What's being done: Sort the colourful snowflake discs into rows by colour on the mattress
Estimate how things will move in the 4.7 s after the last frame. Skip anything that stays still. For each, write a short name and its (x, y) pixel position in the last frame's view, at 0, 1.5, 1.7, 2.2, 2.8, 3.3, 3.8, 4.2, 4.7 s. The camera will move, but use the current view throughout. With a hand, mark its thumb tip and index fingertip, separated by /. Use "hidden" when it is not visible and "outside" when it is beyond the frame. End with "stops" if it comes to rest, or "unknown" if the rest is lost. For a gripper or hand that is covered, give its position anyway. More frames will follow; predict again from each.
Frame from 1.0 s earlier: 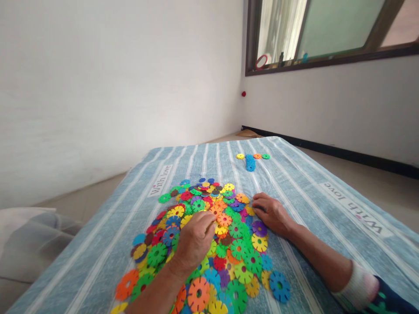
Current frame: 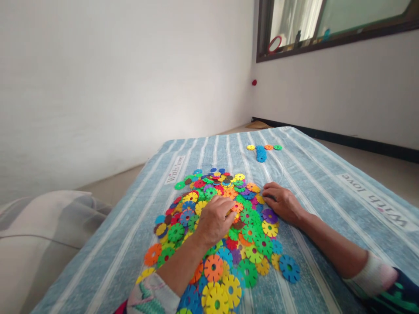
orange snowflake disc: (235, 214) (238, 212) (241, 215) (245, 208) (246, 206) (246, 206) (243, 209) stops
orange snowflake disc: (237, 207) (237, 207) (237, 207) (237, 207) (222, 203) (221, 204) (234, 206) (239, 212) (241, 211)
left hand: (233, 212)/(236, 210) (232, 211)/(235, 214) (235, 215)/(239, 217) (221, 204)/(225, 202) (223, 207)/(223, 200) (223, 208)/(223, 203) (227, 206)/(227, 210) (237, 214)/(234, 216) (239, 216)/(236, 218)
right hand: (264, 199)/(261, 202) (252, 209)/(249, 205) (248, 216)/(245, 216) (251, 209)/(249, 212) (251, 207)/(249, 210) (251, 208)/(249, 210) (249, 210)/(247, 215) (248, 211)/(246, 214) (244, 213)/(245, 217)

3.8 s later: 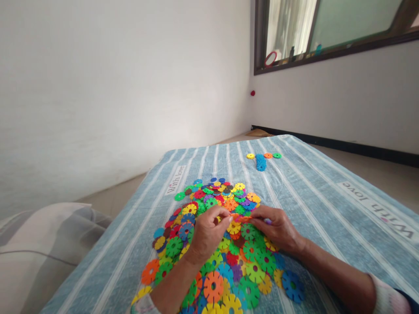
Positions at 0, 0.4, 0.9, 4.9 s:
orange snowflake disc: (245, 220) (244, 222) (245, 222) (266, 154)
orange snowflake disc: (236, 217) (241, 224) (242, 224) (266, 155)
left hand: (229, 217)/(229, 221) (239, 225)/(237, 227) (241, 227)/(239, 229) (237, 231)/(241, 230)
right hand: (252, 221)/(250, 226) (251, 222)/(248, 225) (247, 224)/(248, 228) (274, 189)/(272, 192)

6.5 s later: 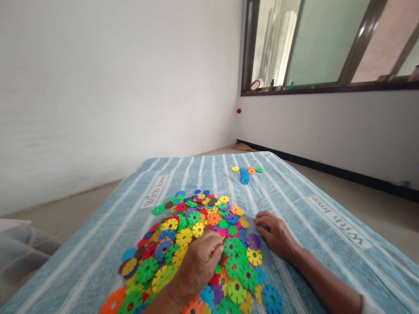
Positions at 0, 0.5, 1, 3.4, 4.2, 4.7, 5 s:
right hand: (260, 228)/(256, 230) (260, 227)/(256, 230) (259, 228)/(256, 231) (250, 171)/(246, 167) (250, 171)/(247, 162) (250, 172)/(247, 164) (252, 171)/(250, 163)

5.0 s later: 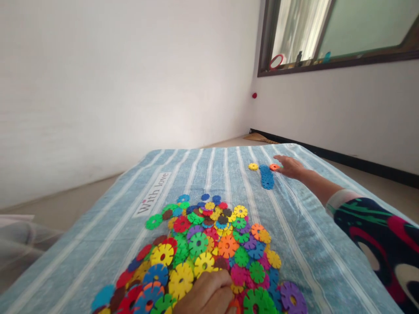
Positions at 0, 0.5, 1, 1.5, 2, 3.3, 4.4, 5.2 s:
orange snowflake disc: (259, 232) (259, 232) (258, 228) (260, 227) (264, 244) (260, 233) (247, 250) (257, 239)
orange snowflake disc: (228, 246) (228, 246) (228, 246) (228, 246) (228, 246) (232, 244) (248, 256) (260, 244)
right hand: (276, 169)/(272, 158) (268, 221)/(260, 217) (267, 238)/(261, 232) (263, 240)/(251, 226) (267, 252)/(263, 248) (270, 240)/(269, 234) (254, 262)/(250, 245) (263, 249)/(263, 238)

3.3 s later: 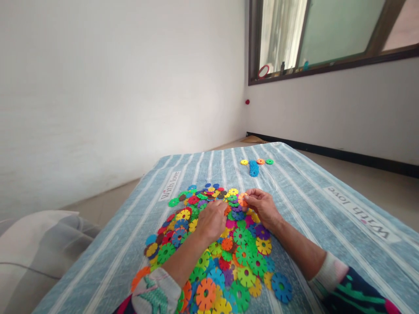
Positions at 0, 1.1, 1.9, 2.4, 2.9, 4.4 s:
orange snowflake disc: (243, 200) (234, 209) (241, 204) (240, 203) (241, 204) (235, 205)
orange snowflake disc: (226, 209) (234, 210) (241, 204) (241, 203) (242, 203) (236, 204)
left hand: (223, 217)/(228, 212) (232, 213)/(238, 199) (221, 215)/(224, 216) (227, 210)/(225, 216) (219, 205)/(220, 212) (229, 213)/(230, 208)
right hand: (244, 197)/(246, 197) (235, 208)/(235, 203) (241, 203)/(243, 200) (241, 202)/(243, 199) (240, 202)/(243, 200) (237, 202)/(236, 202)

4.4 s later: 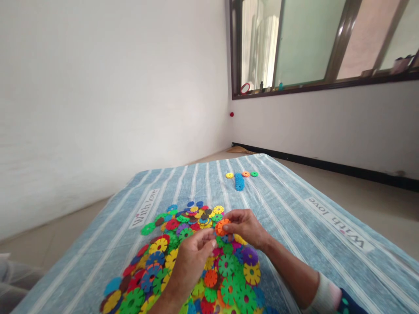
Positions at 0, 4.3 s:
orange snowflake disc: (223, 228) (248, 179)
orange snowflake disc: (223, 228) (248, 179)
right hand: (224, 226)/(223, 225) (252, 213)/(247, 211)

